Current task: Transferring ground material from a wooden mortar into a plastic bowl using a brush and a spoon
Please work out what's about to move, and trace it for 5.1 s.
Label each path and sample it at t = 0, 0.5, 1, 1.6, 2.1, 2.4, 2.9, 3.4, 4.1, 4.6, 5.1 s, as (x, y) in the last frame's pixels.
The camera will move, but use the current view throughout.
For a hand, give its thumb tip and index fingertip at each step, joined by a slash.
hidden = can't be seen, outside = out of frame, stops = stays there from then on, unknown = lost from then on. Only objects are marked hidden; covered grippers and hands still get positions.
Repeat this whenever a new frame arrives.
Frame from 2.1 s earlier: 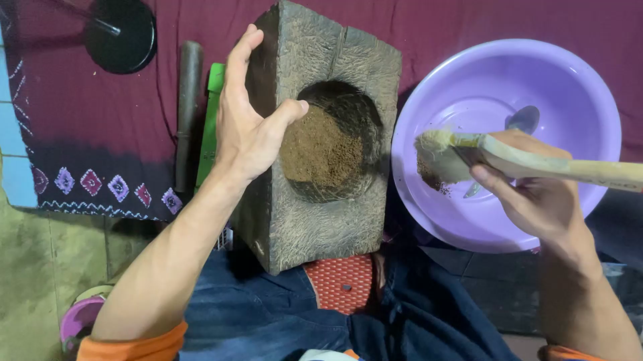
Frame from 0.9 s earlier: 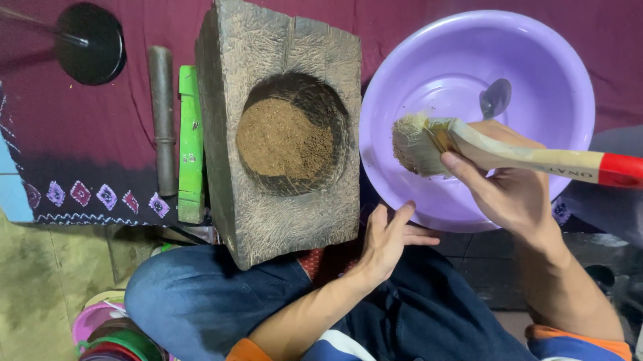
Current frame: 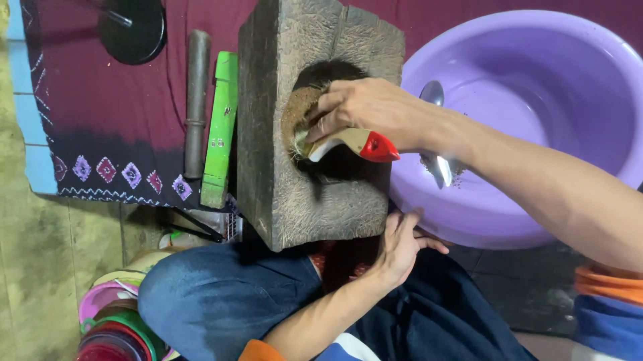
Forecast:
wooden paintbrush with red tip: (342, 141) (321, 148) (378, 160) (430, 111) (337, 166) (369, 157) (327, 155) (389, 173) (372, 151) (374, 161) (372, 161)
right hand: (323, 150)/(315, 142) (340, 132)/(342, 136) (391, 135)/(389, 156) (405, 125)/(366, 141) (344, 154)/(343, 163) (399, 135)/(404, 144) (309, 154)/(307, 153) (411, 145)/(380, 165) (406, 124)/(394, 147) (383, 141)/(385, 158) (391, 139)/(366, 158)

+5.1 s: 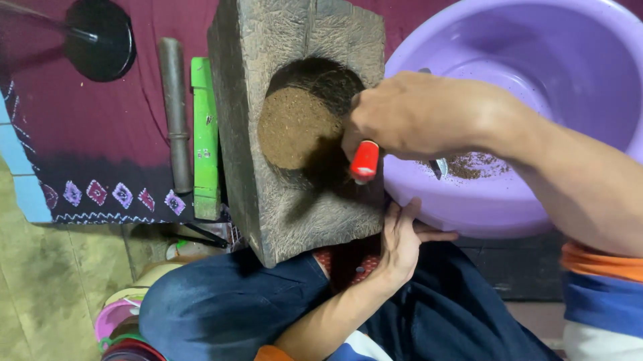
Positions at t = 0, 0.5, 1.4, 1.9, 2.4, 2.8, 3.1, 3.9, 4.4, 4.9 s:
wooden paintbrush with red tip: (364, 160) (387, 138) (314, 160) (335, 138) (343, 128) (348, 139) (338, 154) (321, 132) (324, 144) (322, 124)
right hand: (381, 136)/(357, 158) (360, 152)/(331, 143) (312, 133)/(294, 155) (313, 124)/(284, 124) (321, 133)/(297, 127) (326, 139)/(311, 144) (324, 169)/(320, 163) (302, 136)/(287, 121) (307, 141)/(290, 127) (312, 143)/(293, 129)

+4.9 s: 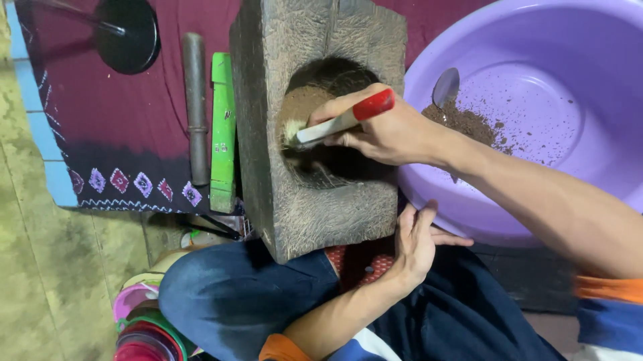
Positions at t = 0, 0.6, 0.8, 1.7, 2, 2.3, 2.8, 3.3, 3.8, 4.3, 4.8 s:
wooden paintbrush with red tip: (334, 124) (358, 79) (329, 126) (345, 95) (361, 87) (362, 97) (366, 86) (353, 147) (375, 155) (369, 154) (415, 149)
left hand: (431, 200)/(436, 199) (429, 199)/(429, 200) (429, 199)/(431, 196) (433, 200)/(431, 192) (434, 197)/(434, 191) (432, 199)/(438, 197) (430, 196)/(438, 197) (432, 201)/(433, 185) (429, 200)/(430, 199) stops
right hand: (323, 143)/(305, 128) (324, 107)/(323, 81) (316, 150)/(323, 137) (329, 116)/(352, 105) (341, 112)/(361, 92) (354, 127)/(363, 104) (348, 109)/(365, 99) (330, 151)/(330, 135) (348, 156)/(321, 153) (346, 136)/(362, 142) (382, 165)/(381, 165)

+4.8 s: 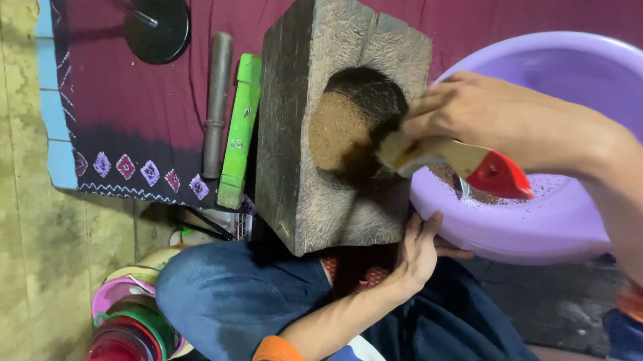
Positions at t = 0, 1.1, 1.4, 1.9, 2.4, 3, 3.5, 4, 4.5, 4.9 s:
wooden paintbrush with red tip: (444, 153) (421, 172) (453, 152) (495, 183) outside (611, 146) (626, 169) (596, 179) (589, 175) (595, 186)
left hand: (437, 210)/(435, 209) (434, 216)/(431, 208) (436, 215)/(432, 209) (438, 218)/(442, 212) (444, 213)/(455, 221) (450, 221)/(413, 213) (504, 244)/(495, 213) (506, 130)/(490, 130) (517, 120)/(516, 138) (478, 111)/(490, 128)
right hand: (414, 166)/(409, 167) (395, 191)/(398, 185) (423, 169)/(406, 176) (478, 174)/(462, 184) outside (564, 145)/(581, 146) (584, 162)/(601, 151) (558, 172)/(579, 177) (549, 172)/(567, 180) (563, 193)/(590, 196)

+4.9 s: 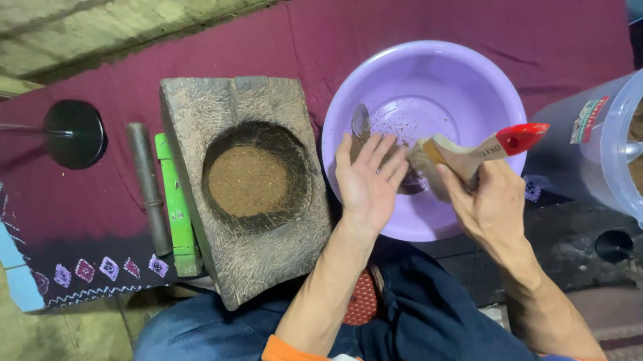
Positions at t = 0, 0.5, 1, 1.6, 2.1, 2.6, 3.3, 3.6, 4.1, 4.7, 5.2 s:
wooden paintbrush with red tip: (468, 158) (457, 168) (478, 159) (469, 140) (472, 161) (500, 112) (536, 47) (527, 64) (516, 69) stops
metal spoon: (361, 126) (361, 126) (361, 126) (361, 126) (361, 126) (361, 126) (361, 126) (361, 126) (361, 126) (375, 153) (408, 157)
left hand: (343, 131)/(376, 134) (358, 143)/(405, 141) (344, 151)/(368, 139) (335, 145)/(393, 136) (330, 154)/(389, 139) (362, 186)/(394, 221) (392, 218)/(412, 204) (384, 200)/(383, 183) (366, 225)/(366, 218) (279, 250)/(271, 227) (275, 234)/(269, 213)
right hand: (447, 172)/(469, 167) (422, 167)/(426, 154) (451, 166)/(448, 146) (439, 152)/(458, 148) (433, 180)/(440, 161) (584, 21)/(599, 35) (542, 55)/(554, 52) (516, 70)/(528, 71) (487, 129)/(524, 138) (396, 186)/(407, 195) (440, 179)/(442, 187)

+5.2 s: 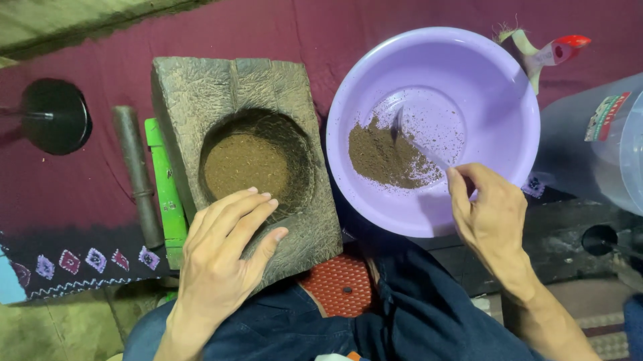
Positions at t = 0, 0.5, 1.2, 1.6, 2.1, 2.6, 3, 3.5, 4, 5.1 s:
wooden paintbrush with red tip: (537, 58) (537, 58) (537, 58) (537, 58) (545, 53) (514, 101) (406, 107) (421, 85) (462, 106) (418, 144)
metal spoon: (422, 148) (429, 158) (419, 160) (302, 180) stops
left hand: (283, 228)/(276, 206) (348, 255)/(328, 254) (228, 239)/(223, 233) (244, 220)/(214, 196) (325, 277)/(310, 261) (405, 233)/(353, 207) (392, 221)/(341, 190) (383, 210)/(339, 181) (380, 205)/(340, 177) (376, 200)/(341, 172)
right hand: (452, 172)/(454, 181) (449, 180)/(451, 177) (465, 174)/(481, 168) (329, 171)/(339, 150) (525, 56)/(552, 30) (504, 114)/(516, 102) (412, 136)/(398, 110) (417, 103)/(419, 86) (460, 118)/(457, 110) (427, 158)/(418, 158)

